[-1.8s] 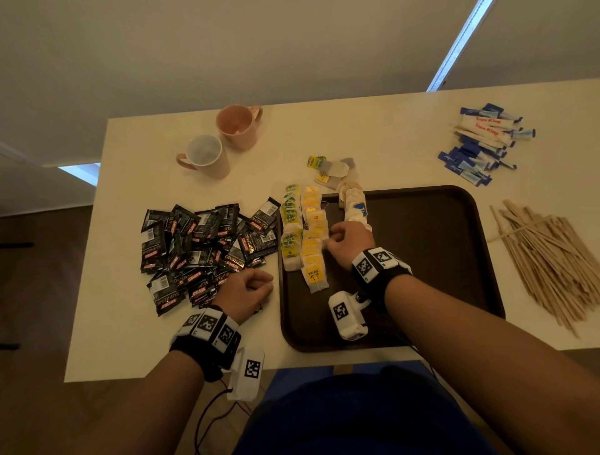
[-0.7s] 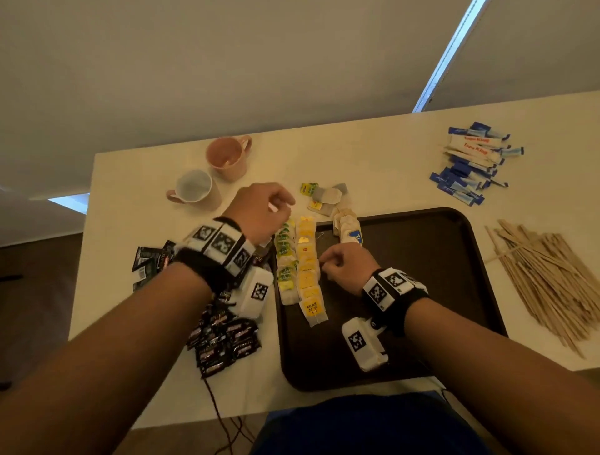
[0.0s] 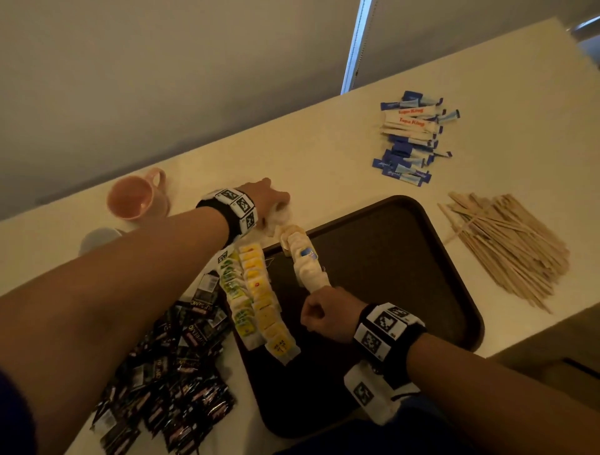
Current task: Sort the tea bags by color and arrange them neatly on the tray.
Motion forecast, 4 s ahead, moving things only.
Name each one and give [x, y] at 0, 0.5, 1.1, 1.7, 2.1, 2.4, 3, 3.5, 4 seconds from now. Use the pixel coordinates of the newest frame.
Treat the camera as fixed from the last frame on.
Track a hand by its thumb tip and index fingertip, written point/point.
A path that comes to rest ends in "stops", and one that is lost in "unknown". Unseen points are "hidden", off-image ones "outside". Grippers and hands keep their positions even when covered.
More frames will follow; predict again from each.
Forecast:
yellow-tagged tea bag: [257, 214] [249, 195] [255, 258] [300, 293] [264, 292] [288, 342] [280, 358] [280, 364] [283, 357]
green-tagged tea bag: [278, 215] [253, 186] [237, 234] [272, 282] [215, 321] [173, 331] [167, 339] [168, 348] [169, 348]
green-tagged tea bag: [274, 218] [253, 190] [215, 230] [256, 290] [208, 314] [169, 322] [164, 330] [164, 339] [167, 338]
left hand: [264, 222]/[276, 206] [254, 200]/[253, 190] [256, 247]/[257, 230] [296, 285]/[297, 276] [244, 314]/[249, 318] [208, 324]/[211, 329] [198, 334]/[203, 335] [198, 340]/[202, 342] [200, 340]/[204, 339]
right hand: [303, 317]/[302, 318] [303, 303]/[300, 304] [267, 274]/[267, 265] [309, 281]/[310, 280] [282, 269]/[285, 275] [290, 325]/[290, 322] [281, 347]/[283, 339] [287, 377]/[309, 353] [286, 363]/[308, 352]

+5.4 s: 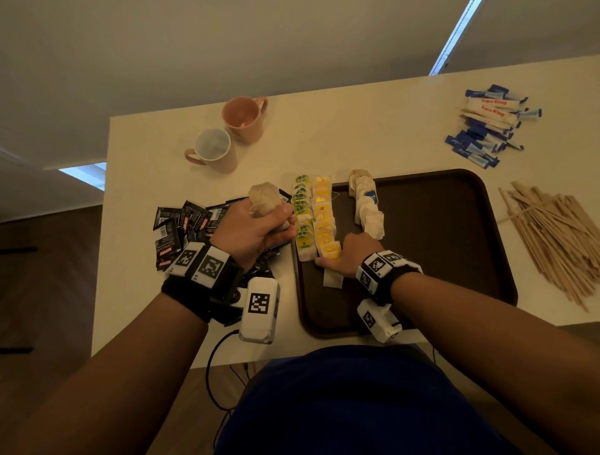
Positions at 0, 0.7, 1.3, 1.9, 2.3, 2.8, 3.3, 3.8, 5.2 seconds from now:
green-tagged tea bag: [267, 201] [287, 200] [342, 194] [391, 166] [402, 167] [369, 179] [368, 159] [363, 142] [366, 205]
green-tagged tea bag: [264, 196] [282, 196] [319, 220] [287, 201] [248, 193] [286, 156] [299, 129] [294, 110] [298, 169]
left hand: [288, 205]/[288, 207] [299, 211]/[307, 205] [326, 209]/[339, 214] [288, 179]/[312, 182] [252, 178]/[268, 199] [318, 156]/[329, 168] [340, 138]/[344, 140] [339, 117]/[341, 124] [337, 181]/[342, 187]
right hand: [314, 260]/[349, 256] [334, 223]/[349, 230] [346, 173]/[344, 181] [389, 144]/[386, 154] [402, 145]/[395, 152] [364, 157]/[363, 168] [348, 153]/[344, 146] [327, 204]/[318, 207] [357, 139]/[347, 122]

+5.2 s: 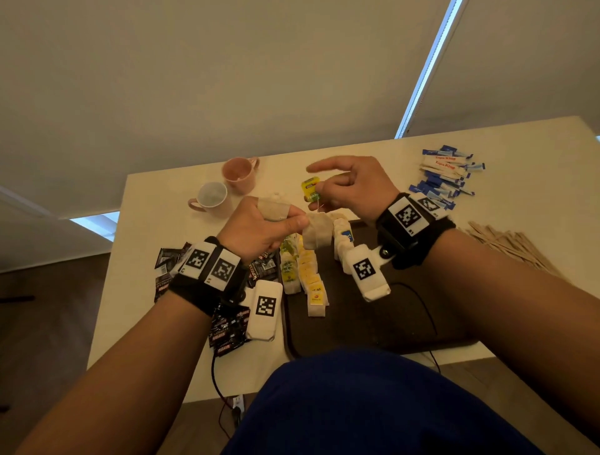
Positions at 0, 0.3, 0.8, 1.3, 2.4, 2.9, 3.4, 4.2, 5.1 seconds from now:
green-tagged tea bag: [318, 230] [315, 224] [302, 216] [289, 232] [290, 283] stops
green-tagged tea bag: [273, 207] [273, 207] [261, 202] [259, 213] [248, 216] [256, 225] [281, 206] [281, 196] [280, 186]
left hand: [303, 216]/[306, 220] [302, 212]/[305, 214] [291, 204]/[295, 207] [284, 225]/[285, 222] [266, 213]/[273, 224] [264, 239]/[279, 238] [258, 228]/[263, 222] [270, 186]/[278, 178] [268, 173]/[272, 173]
right hand: [318, 186]/[311, 174] [312, 186]/[308, 182] [308, 216]/[303, 200] [291, 227]/[289, 220] [292, 278]/[291, 270] [278, 217]/[279, 220] [284, 199]/[286, 202] [287, 197]/[290, 187] [285, 236]/[281, 241]

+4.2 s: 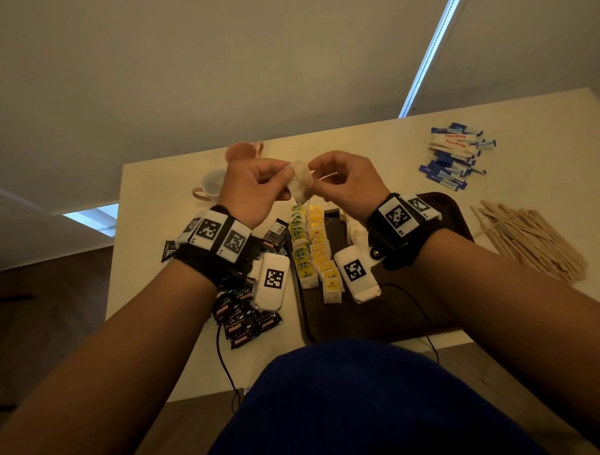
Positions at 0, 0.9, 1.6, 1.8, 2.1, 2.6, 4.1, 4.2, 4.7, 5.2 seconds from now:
green-tagged tea bag: [300, 180] [299, 170] [305, 190] [309, 209] [308, 214] [304, 207] [312, 284] stops
left hand: [288, 170]/[296, 161] [287, 156]/[291, 155] [293, 174]/[299, 174] [299, 193]/[306, 192] [300, 199]/[304, 199] [293, 190]/[300, 192] [309, 283]/[307, 276] [307, 280]/[306, 276] [303, 279]/[301, 274] [304, 256]/[305, 256]
right hand: [305, 181]/[308, 171] [303, 223]/[299, 228] [319, 197]/[314, 200] [316, 174]/[312, 175] [310, 171]/[308, 166] [313, 195]/[311, 185] [338, 284]/[344, 276] [335, 290]/[341, 280] [334, 285]/[336, 283] [346, 234]/[339, 232]

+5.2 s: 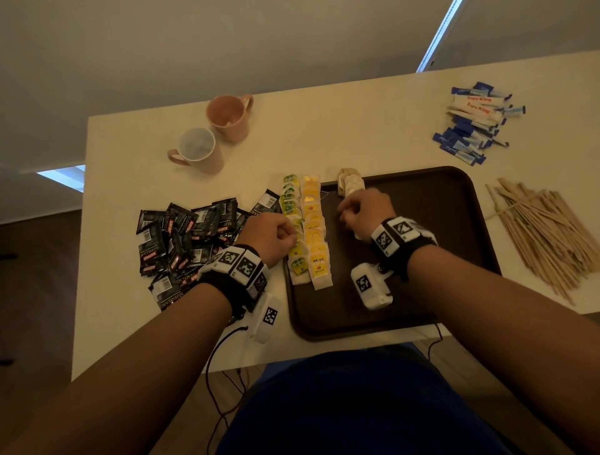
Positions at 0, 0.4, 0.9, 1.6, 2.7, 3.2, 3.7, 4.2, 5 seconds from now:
bunch of beige untagged tea bags: [350, 180] [351, 176] [355, 178] [306, 293] stops
bunch of white tea bags: [361, 220] [361, 220] [361, 220] [361, 220] hidden [360, 222] [357, 225] [331, 197] [309, 179]
blue-tagged tea bag: [358, 196] [358, 196] [358, 196] [358, 196] hidden [354, 208] [355, 217] [332, 193] [328, 198]
left hand: [295, 236]/[296, 236] [302, 228]/[304, 228] [306, 223]/[309, 224] [278, 241]/[282, 243] [293, 264]/[295, 262] [300, 256]/[301, 253] [329, 235]/[325, 223] [334, 223]/[336, 211] [320, 204]/[320, 190]
right hand: [344, 212]/[336, 209] [352, 187]/[352, 158] [359, 179]/[359, 174] [308, 285]/[301, 274] [340, 214]/[340, 205] [365, 231]/[344, 201] [357, 227]/[353, 215] [328, 206]/[330, 188] [338, 176]/[321, 194]

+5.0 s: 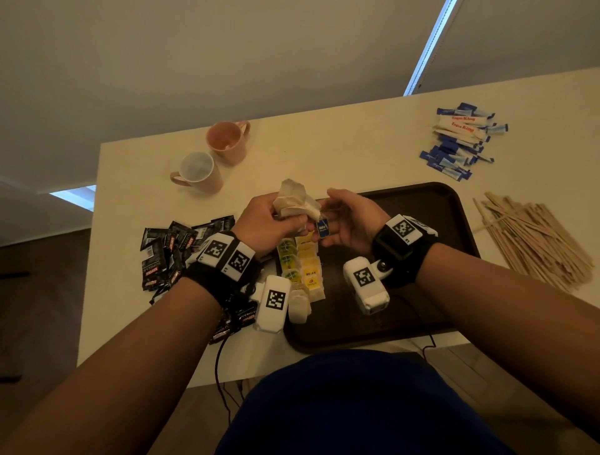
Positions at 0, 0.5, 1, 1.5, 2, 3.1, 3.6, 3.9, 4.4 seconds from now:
bunch of white tea bags: [292, 198] [277, 194] [259, 190] [286, 200] [270, 181] [289, 181] [280, 200] [277, 196] [271, 202]
blue-tagged tea bag: [314, 215] [326, 201] [333, 195] [313, 207] [300, 201] [319, 210] [308, 219] [303, 218] [314, 230]
left hand: [306, 220]/[306, 207] [294, 213]/[296, 205] [285, 192]/[281, 209] [297, 206]/[304, 190] [286, 184]/[286, 187] [308, 191]/[299, 199] [299, 207]/[290, 217] [298, 201]/[287, 213] [289, 205]/[289, 213]
right hand: [323, 194]/[309, 211] [329, 193]/[331, 201] [341, 185]/[340, 197] [320, 196]/[318, 208] [346, 196]/[325, 203] [326, 188]/[323, 190] [319, 185]/[315, 179] [314, 202]/[310, 202] [319, 230]/[319, 229]

